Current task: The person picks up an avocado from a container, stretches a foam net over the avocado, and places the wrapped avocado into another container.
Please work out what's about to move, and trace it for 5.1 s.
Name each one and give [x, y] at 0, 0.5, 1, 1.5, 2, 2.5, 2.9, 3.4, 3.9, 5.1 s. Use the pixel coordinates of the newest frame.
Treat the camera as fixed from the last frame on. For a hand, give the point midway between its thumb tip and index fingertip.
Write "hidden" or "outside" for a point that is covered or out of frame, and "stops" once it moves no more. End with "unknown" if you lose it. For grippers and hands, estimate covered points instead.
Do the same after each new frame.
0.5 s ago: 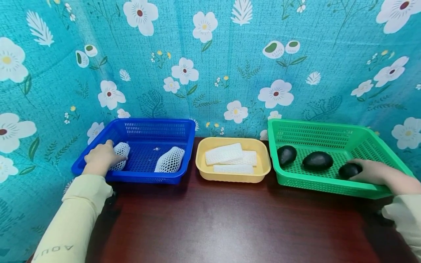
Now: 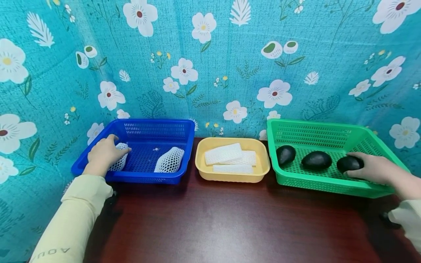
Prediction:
dark green avocado: hidden [349, 158] [339, 154] [327, 153] [313, 157] [293, 166] [276, 175] [257, 189] [247, 198] [243, 208]
left hand: [125, 144] [133, 140] [144, 136] [159, 135] [177, 135] [193, 136] [208, 141] [225, 148] [231, 155] [228, 168]

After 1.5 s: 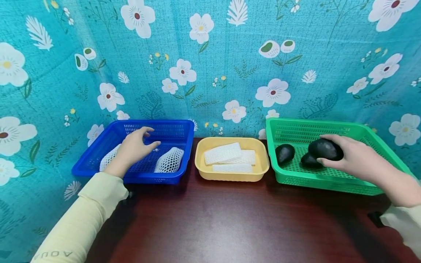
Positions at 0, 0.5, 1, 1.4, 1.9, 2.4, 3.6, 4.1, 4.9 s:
dark green avocado: [326, 150] [311, 155] [291, 164] [274, 173] [256, 188] [246, 196] [243, 207] stops
white foam net sleeve: [232, 169] [232, 169] [232, 169] [232, 169] [232, 169] [232, 169] [235, 168] [235, 166] [237, 160]
left hand: [159, 136] [177, 135] [192, 136] [207, 140] [224, 148] [230, 155] [227, 168] [228, 165] [231, 157]
right hand: [324, 149] [308, 154] [287, 162] [271, 171] [254, 187] [245, 196] [239, 207] stops

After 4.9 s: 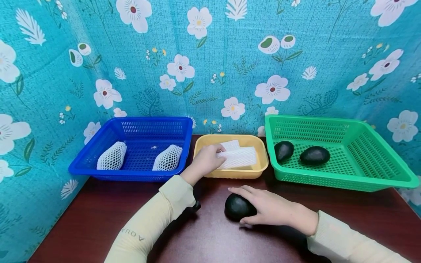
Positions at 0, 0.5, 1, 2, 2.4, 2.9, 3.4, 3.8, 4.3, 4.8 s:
white foam net sleeve: [236, 158] [239, 153] [237, 155] [227, 169] [228, 174] [228, 180] stops
left hand: [229, 155] [231, 152] [229, 154] [219, 167] [220, 173] [228, 175] [230, 180] [222, 178] [218, 177] [229, 178]
right hand: [237, 206] [240, 198] [250, 182] [257, 171] [255, 179] [244, 188] [244, 189] [248, 191] [253, 191] [246, 189]

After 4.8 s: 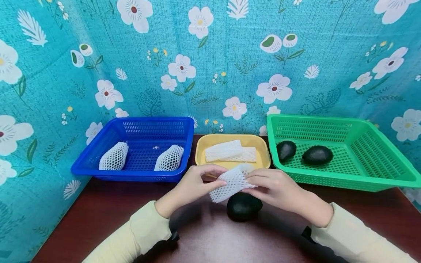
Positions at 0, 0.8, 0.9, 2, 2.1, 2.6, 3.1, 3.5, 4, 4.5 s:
white foam net sleeve: [231, 183] [230, 181] [229, 181] [228, 182] [228, 181] [224, 181] [222, 181] [215, 179] [204, 182] [203, 184]
left hand: [231, 178] [224, 179] [223, 179] [219, 179] [220, 179] [229, 183] [229, 183] [219, 182] [209, 185] [207, 187]
right hand: [248, 190] [249, 189] [249, 189] [250, 190] [248, 189] [242, 192] [240, 191] [245, 185] [249, 193] [245, 204]

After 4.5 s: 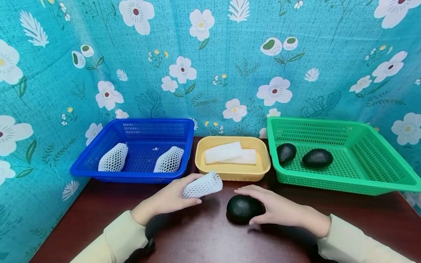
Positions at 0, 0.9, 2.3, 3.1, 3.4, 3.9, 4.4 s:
dark green avocado: [245, 209] [246, 208] [253, 181] [244, 187] [239, 187] [239, 188] [235, 185]
white foam net sleeve: [203, 186] [207, 187] [217, 188] [219, 187] [219, 187] [220, 188] [223, 185]
left hand: [207, 188] [209, 190] [220, 190] [225, 189] [227, 188] [229, 189] [232, 186]
right hand: [245, 207] [247, 208] [256, 182] [245, 187] [244, 188] [247, 189] [248, 187]

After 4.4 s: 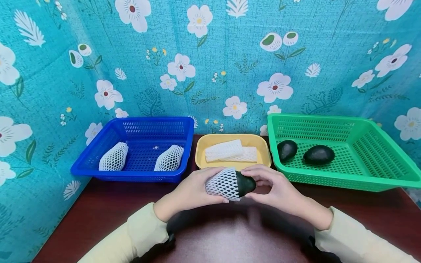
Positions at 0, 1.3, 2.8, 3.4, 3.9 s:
dark green avocado: [235, 184] [235, 180] [226, 181] stops

